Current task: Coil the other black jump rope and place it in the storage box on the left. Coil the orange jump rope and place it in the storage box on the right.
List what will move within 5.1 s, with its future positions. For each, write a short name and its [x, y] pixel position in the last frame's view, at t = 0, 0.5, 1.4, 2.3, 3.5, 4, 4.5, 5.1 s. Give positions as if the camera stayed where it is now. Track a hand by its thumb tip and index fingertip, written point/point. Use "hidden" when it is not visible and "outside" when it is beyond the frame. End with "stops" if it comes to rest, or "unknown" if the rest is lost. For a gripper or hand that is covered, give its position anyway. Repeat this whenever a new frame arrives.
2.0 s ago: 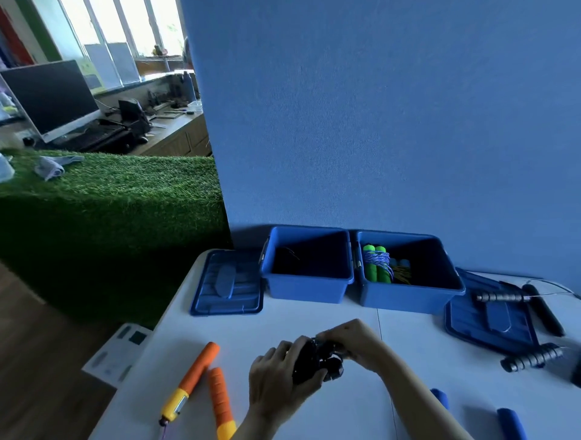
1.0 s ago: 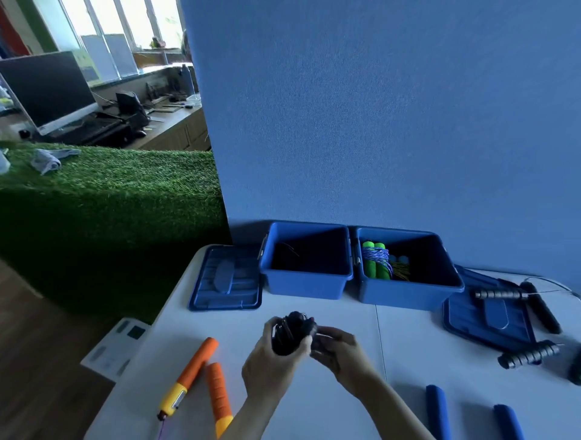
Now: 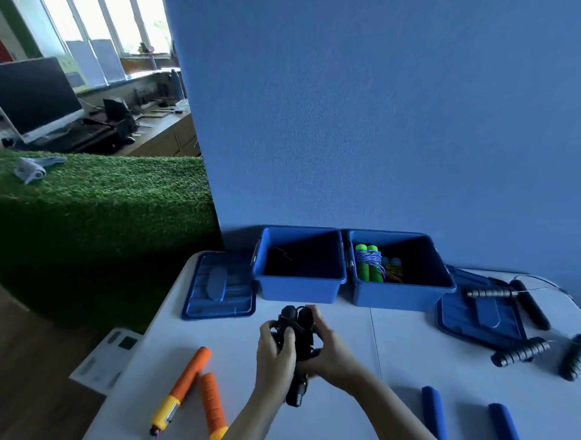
black jump rope: [299, 349] [301, 330] [310, 255] [307, 265] hidden hidden hidden hidden
orange jump rope with pink cord: [197, 392] [197, 392] hidden hidden [204, 408] [205, 402] [277, 400] [283, 418]
left hand: [290, 328]/[286, 326] [297, 316]/[293, 308] [273, 256]/[259, 238] [273, 257]/[258, 241] [182, 406]/[178, 373] [213, 409]/[203, 389] [278, 428]/[274, 396] [293, 436]/[292, 390]
right hand: [293, 368]/[297, 313] [293, 344]/[304, 307] [302, 264]/[318, 243] [301, 275]/[310, 267] [216, 424]/[224, 385] [222, 415]/[233, 400] [272, 436]/[285, 407] outside/[314, 394]

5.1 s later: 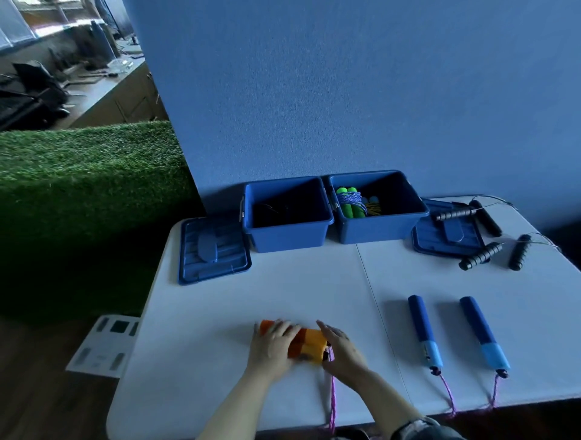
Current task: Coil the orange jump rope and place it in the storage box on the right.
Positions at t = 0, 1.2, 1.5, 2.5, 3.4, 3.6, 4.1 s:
orange jump rope with pink cord: [299, 343] [309, 308] [305, 293] [264, 251] [268, 296] [303, 332] [301, 273]
left hand: [309, 356]/[300, 322] [316, 331]/[316, 308] [302, 323]/[315, 294] [275, 247]/[261, 228] unknown
right hand: [329, 358]/[320, 321] [328, 288]/[331, 288] [331, 271]/[330, 267] [289, 287]/[287, 303] [324, 250]/[327, 258] [328, 248]/[326, 252] [331, 288]/[329, 303]

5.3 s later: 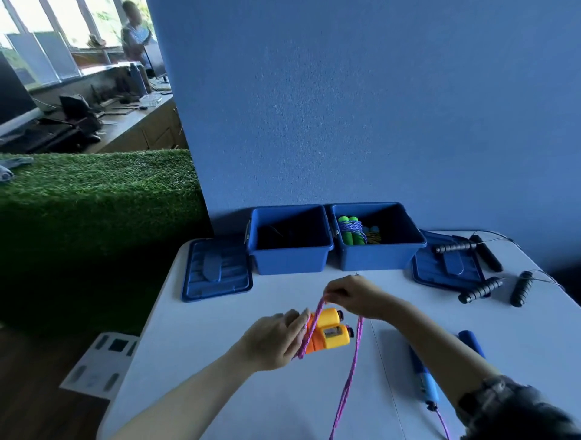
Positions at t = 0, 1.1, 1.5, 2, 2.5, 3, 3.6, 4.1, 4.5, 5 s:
orange jump rope with pink cord: [313, 334] [264, 280] [296, 334] [311, 347] [259, 283] [295, 342] [301, 335] [265, 288] [286, 330] [311, 356]
left hand: [304, 332]/[308, 313] [263, 279]/[252, 263] [293, 338]/[292, 303] [315, 367]/[310, 319] [265, 288]/[244, 268] [294, 349]/[291, 313] [310, 345]/[301, 309] [272, 288]/[252, 270] [287, 334]/[282, 305] [312, 365]/[311, 327]
right hand: [324, 295]/[322, 299] [301, 331]/[309, 344] [314, 312]/[314, 318] [334, 318]/[329, 323] [306, 347]/[301, 357] [308, 311]/[309, 317] [330, 325]/[318, 325] [311, 338]/[307, 346] [319, 335]/[315, 339] [317, 335]/[331, 314]

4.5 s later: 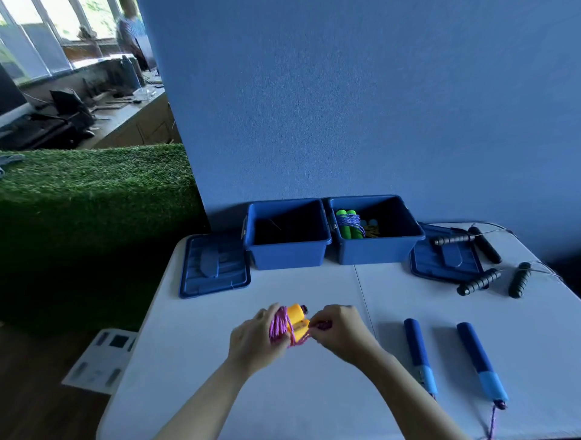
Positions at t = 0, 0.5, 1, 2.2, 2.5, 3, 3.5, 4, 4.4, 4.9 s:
orange jump rope with pink cord: [284, 326] [309, 351] [318, 357] [312, 354] [308, 348] [300, 339] [301, 336] [305, 329] [333, 329] [400, 283]
left hand: [285, 330]/[279, 301] [311, 361]/[309, 322] [329, 353]/[318, 324] [319, 347]/[313, 314] [315, 347]/[309, 320] [309, 332]/[297, 312] [297, 330]/[299, 314] [298, 299]/[297, 294] [321, 299]/[318, 292] [396, 256]/[391, 254]
right hand: [317, 330]/[313, 335] [315, 330]/[328, 309] [324, 330]/[324, 314] [336, 327]/[323, 328] [324, 322]/[324, 324] [323, 320]/[319, 318] [312, 325]/[312, 315] [296, 337]/[317, 280] [324, 348]/[338, 280] [391, 291]/[418, 246]

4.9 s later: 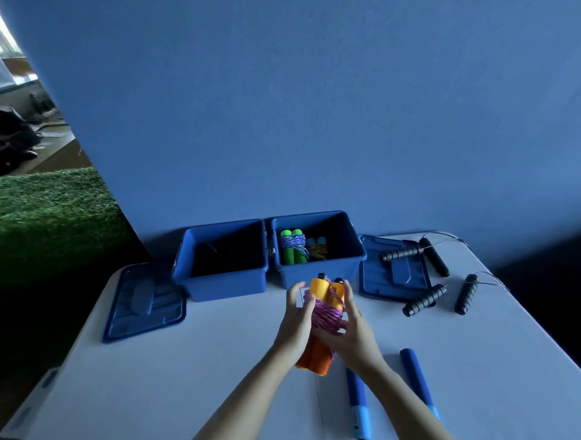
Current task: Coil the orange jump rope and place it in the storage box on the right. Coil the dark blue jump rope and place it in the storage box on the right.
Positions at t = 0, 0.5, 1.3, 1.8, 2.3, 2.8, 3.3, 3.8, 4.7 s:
orange jump rope with pink cord: [322, 321] [325, 240] [315, 246] stops
dark blue jump rope with pink cord: [389, 392] [389, 392] [389, 392] [389, 392] [389, 392] [400, 405] [389, 394] [387, 389] [394, 403]
left hand: [316, 292]/[314, 288] [289, 250]/[277, 237] [292, 255]/[279, 245] [303, 273]/[293, 270] [358, 366]/[342, 345] [374, 393]/[352, 361] [389, 394]/[373, 366] [390, 398]/[354, 360] [395, 425]/[382, 379]
right hand: [312, 331]/[341, 277] [321, 246]/[333, 216] [306, 254]/[325, 230] [326, 260]/[333, 245] [383, 357]/[382, 328] [411, 388]/[417, 364] [399, 388]/[390, 376] [407, 434]/[395, 370] [437, 418]/[423, 397]

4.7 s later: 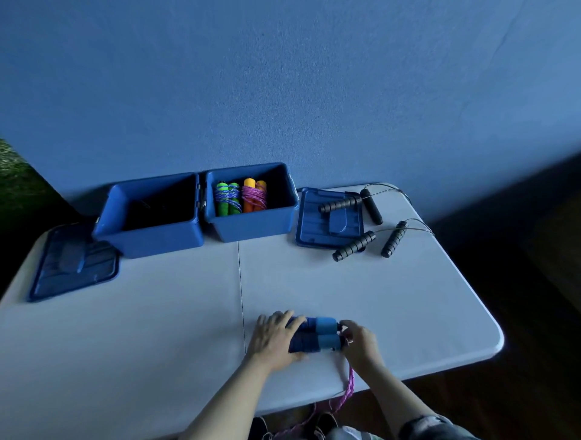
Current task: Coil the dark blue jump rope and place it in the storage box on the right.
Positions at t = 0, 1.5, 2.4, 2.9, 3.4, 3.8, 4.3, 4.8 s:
dark blue jump rope with pink cord: [310, 335] [273, 219] [217, 204] [272, 264] [321, 296] [314, 293] [287, 227] [262, 241]
left hand: [308, 352]/[302, 316] [282, 226]/[286, 210] [227, 216]/[228, 204] unknown
right hand: [347, 343]/[339, 328] [300, 231]/[296, 244] [326, 265]/[332, 269] [343, 200]/[350, 209] [351, 228]/[350, 234] [351, 254]/[349, 258] [321, 278]/[314, 286] [277, 289]/[282, 293]

